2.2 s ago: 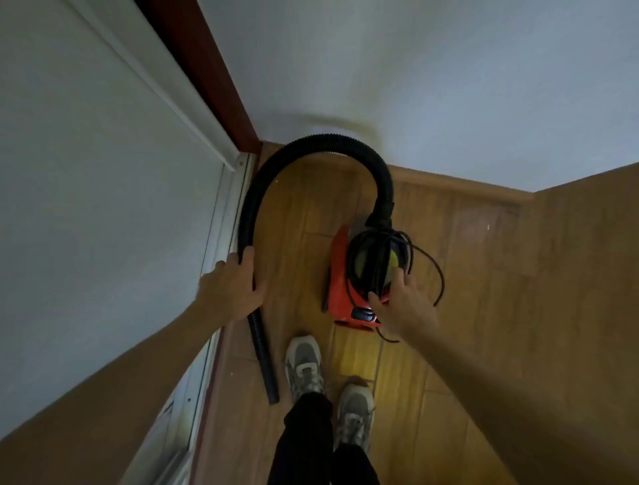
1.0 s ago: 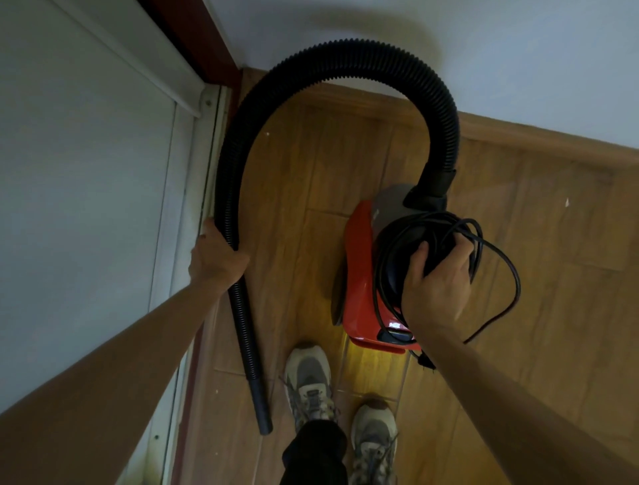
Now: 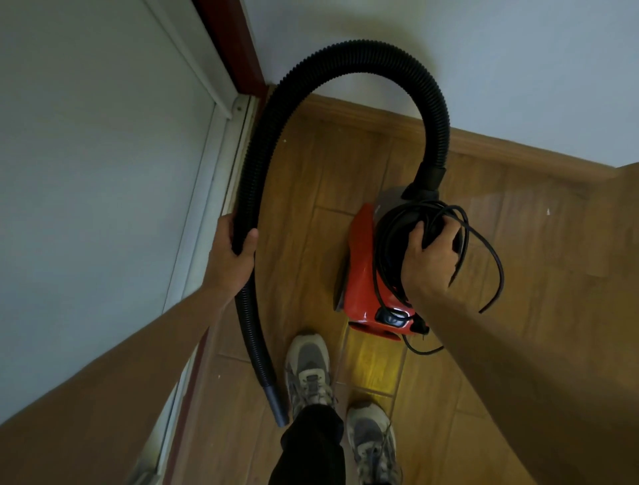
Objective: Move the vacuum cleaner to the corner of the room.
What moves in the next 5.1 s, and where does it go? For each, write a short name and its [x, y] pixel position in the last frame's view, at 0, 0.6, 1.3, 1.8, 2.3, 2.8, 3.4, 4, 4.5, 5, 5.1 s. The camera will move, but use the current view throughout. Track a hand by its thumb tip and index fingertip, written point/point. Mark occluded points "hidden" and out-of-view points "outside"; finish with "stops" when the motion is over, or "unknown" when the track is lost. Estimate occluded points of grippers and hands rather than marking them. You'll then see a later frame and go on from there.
red canister vacuum cleaner: [393, 268] [465, 288] hidden hidden hidden hidden hidden hidden hidden hidden hidden
black ribbed vacuum hose: [284, 98] outside hidden hidden hidden hidden hidden hidden hidden hidden hidden
left hand: [256, 230]/[246, 214] [203, 218]/[179, 184] unknown
right hand: [425, 221]/[439, 217] [541, 187]/[553, 171] unknown

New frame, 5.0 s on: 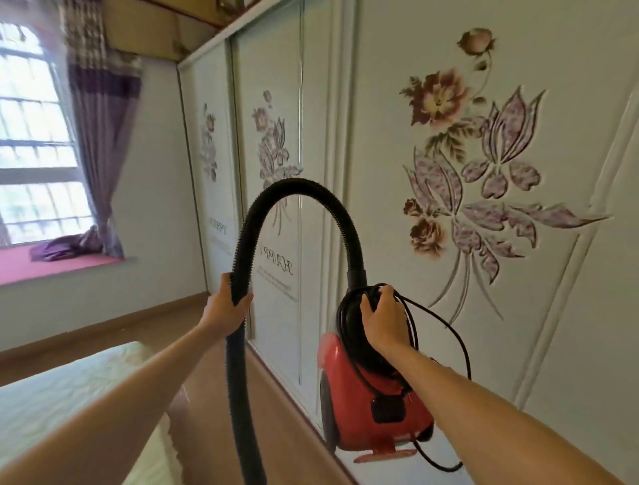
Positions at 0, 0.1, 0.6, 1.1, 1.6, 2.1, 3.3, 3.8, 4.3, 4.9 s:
red canister vacuum cleaner: [372, 385] [364, 366] [339, 324] [290, 307] [252, 274] [235, 252] [189, 229] [172, 219] [155, 216] [131, 216]
black ribbed vacuum hose: [254, 220] [245, 220] [209, 219] [168, 222] [143, 204] [141, 197] [115, 188] [102, 180] [82, 181] [51, 182]
left hand: [251, 294]/[238, 281] [245, 292]/[232, 281] [220, 286]/[202, 277] [183, 281]/[165, 274] [153, 254]/[138, 249] [150, 238]/[138, 233] [121, 216]/[111, 213] [109, 207]/[100, 204] [93, 204]/[83, 201] [65, 203]/[53, 201]
right hand: [366, 295]/[378, 291] [355, 285]/[365, 283] [318, 260]/[325, 259] [271, 252]/[276, 253] [236, 229]/[243, 230] [222, 216]/[228, 217] [179, 203]/[184, 205] [163, 195]/[168, 197] [141, 196]/[146, 197] [114, 196]/[118, 198]

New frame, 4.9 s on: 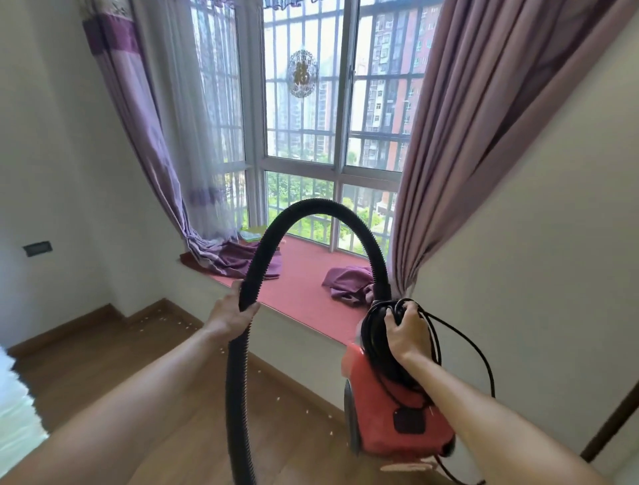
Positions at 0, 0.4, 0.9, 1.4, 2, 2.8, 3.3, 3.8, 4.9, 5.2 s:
red canister vacuum cleaner: [395, 395] [337, 318] [267, 283] [195, 272] [154, 256] [117, 239] [147, 235] [183, 232] [156, 270] [160, 290]
black ribbed vacuum hose: [270, 240] [228, 225] [156, 214] [74, 217] [26, 203] [43, 195] [113, 199] [171, 196] [197, 244] [199, 265]
left hand: [259, 303]/[249, 287] [224, 280]/[215, 270] [160, 267]/[146, 262] [92, 268]/[76, 266] [38, 252]/[27, 251] [43, 237]/[36, 234] [108, 232]/[103, 227] [163, 224]/[160, 218] [176, 274]/[182, 266] [174, 293]/[181, 285]
right hand: [388, 309]/[400, 312] [334, 269]/[344, 270] [260, 245]/[269, 245] [180, 239]/[187, 240] [137, 228]/[146, 228] [130, 221]/[138, 224] [173, 228]/[180, 231] [214, 232]/[222, 236] [199, 291]/[205, 297] [196, 315]/[199, 320]

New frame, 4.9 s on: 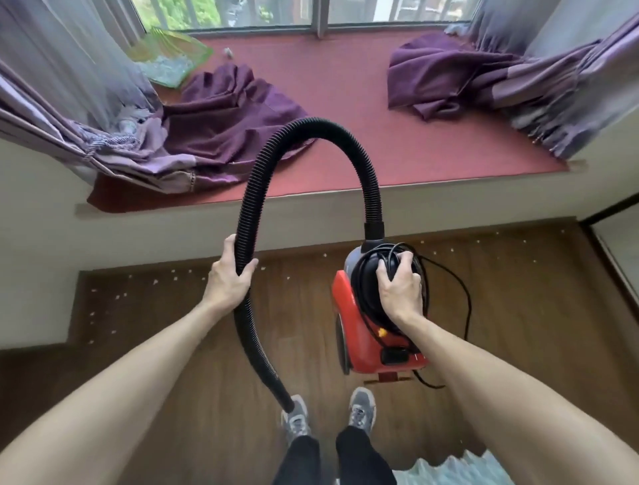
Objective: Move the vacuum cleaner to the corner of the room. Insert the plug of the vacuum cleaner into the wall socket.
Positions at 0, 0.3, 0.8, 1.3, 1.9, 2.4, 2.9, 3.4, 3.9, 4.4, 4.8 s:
red canister vacuum cleaner: [377, 318] [381, 344] [375, 355] [369, 362] [370, 367] stops
black ribbed vacuum hose: [265, 165] [282, 205] [301, 243] [312, 266] [314, 279] [307, 281] [308, 284] [306, 295] stops
left hand: [256, 259]/[242, 234] [271, 287]/[258, 264] [296, 304]/[286, 288] [309, 323]/[300, 309] [311, 335]/[303, 322] [304, 334]/[296, 322] [303, 337]/[293, 324] [312, 314]/[294, 296] [336, 225]/[319, 190] [427, 104]/[417, 42] [521, 74]/outside
right hand: [383, 259]/[396, 258] [385, 292]/[395, 294] [375, 319]/[382, 322] [372, 329]/[377, 332] [371, 340]/[376, 341] [369, 349]/[374, 350] [371, 353]/[376, 351] [367, 322]/[372, 307] [400, 220]/[407, 185] [528, 116]/[557, 54] outside

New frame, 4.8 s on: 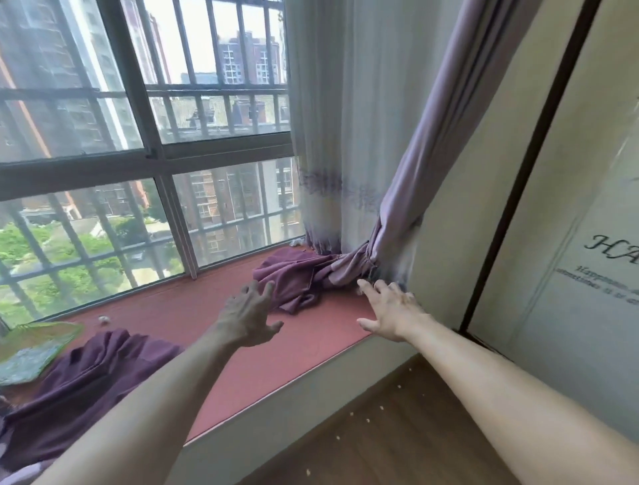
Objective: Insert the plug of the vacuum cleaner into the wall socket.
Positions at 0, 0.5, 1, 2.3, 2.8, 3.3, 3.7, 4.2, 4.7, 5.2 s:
left hand: [286, 321]/[273, 280] [298, 294]/[297, 256] [332, 307]/[338, 261] outside outside outside outside outside outside outside
right hand: [356, 318]/[361, 277] [352, 308]/[369, 268] [415, 338]/[446, 292] outside outside outside outside outside outside outside

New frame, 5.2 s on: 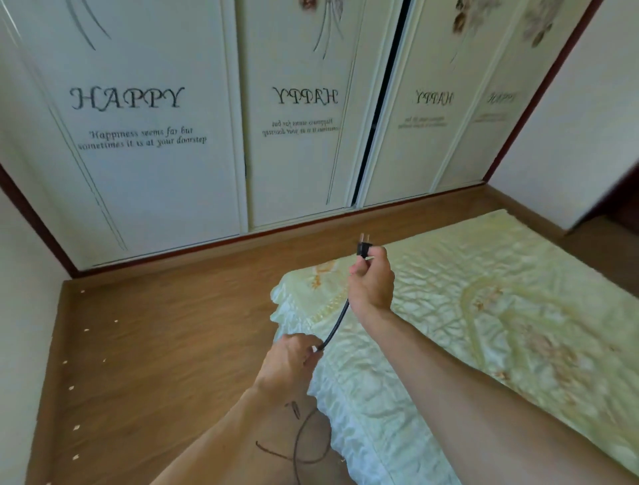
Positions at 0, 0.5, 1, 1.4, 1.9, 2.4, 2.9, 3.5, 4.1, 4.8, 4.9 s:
black power plug with cord: [363, 248] outside hidden hidden hidden hidden hidden hidden hidden hidden hidden
left hand: [317, 349]/[321, 351] [535, 265]/[554, 273] unknown
right hand: [364, 258]/[361, 254] outside unknown

